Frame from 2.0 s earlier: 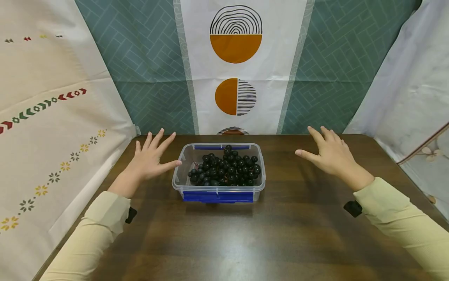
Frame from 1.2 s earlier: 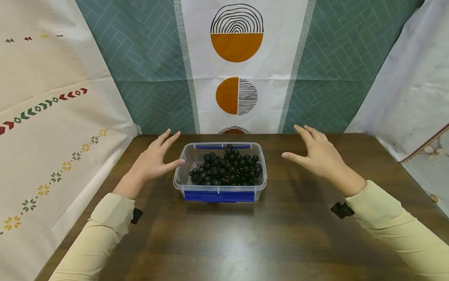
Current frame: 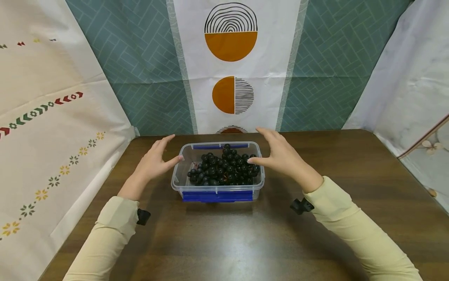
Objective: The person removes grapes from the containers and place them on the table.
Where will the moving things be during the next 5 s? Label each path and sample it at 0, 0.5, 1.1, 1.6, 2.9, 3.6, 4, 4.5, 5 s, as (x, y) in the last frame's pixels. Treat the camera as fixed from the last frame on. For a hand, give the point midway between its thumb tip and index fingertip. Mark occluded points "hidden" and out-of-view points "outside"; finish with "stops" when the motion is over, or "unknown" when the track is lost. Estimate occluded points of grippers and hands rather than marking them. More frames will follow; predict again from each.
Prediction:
left hand: (176, 146) (175, 149) (176, 151) (177, 154) (178, 157) stops
right hand: (250, 145) (241, 146) (235, 152) (232, 154) (232, 162) (233, 163) stops

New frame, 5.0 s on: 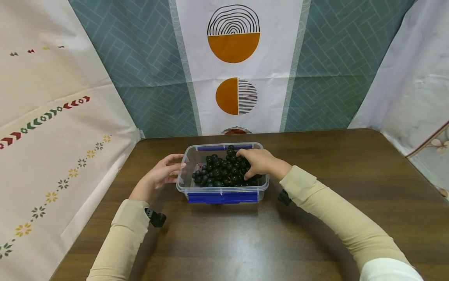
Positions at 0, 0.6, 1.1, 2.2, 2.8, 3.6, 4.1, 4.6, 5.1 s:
right hand: (237, 167) (237, 167) (236, 167) (235, 164) (234, 162) (236, 156) (238, 154) (242, 156) (242, 154)

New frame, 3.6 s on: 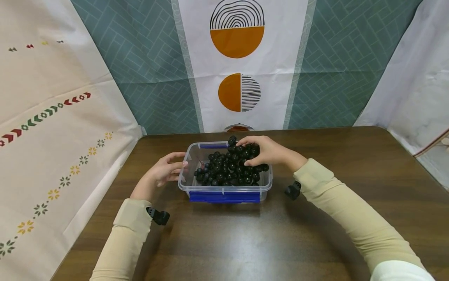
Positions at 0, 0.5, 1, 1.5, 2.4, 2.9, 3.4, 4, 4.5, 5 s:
large bunch of dark grapes: (248, 158) (249, 157) (252, 158) (252, 158) (255, 155) (258, 155) (264, 153) (274, 150) (285, 149) (291, 149)
right hand: (239, 155) (240, 153) (245, 155) (245, 153) (249, 146) (253, 143) (259, 140) (272, 135) (283, 134) (291, 135)

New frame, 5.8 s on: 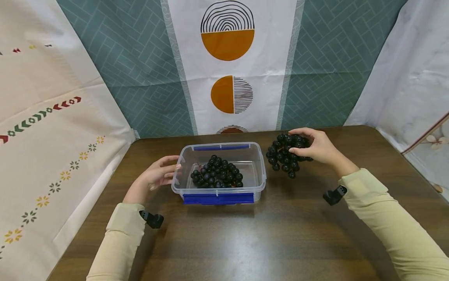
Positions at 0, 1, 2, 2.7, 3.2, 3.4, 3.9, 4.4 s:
large bunch of dark grapes: (288, 153) (284, 163) stops
right hand: (288, 141) (283, 153) (287, 158) (290, 158) (290, 157) stops

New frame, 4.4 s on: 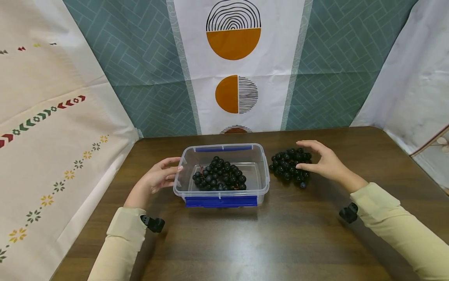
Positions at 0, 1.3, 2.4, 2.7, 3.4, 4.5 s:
right hand: (295, 155) (283, 152) (258, 148) (253, 150) (242, 151) (234, 154)

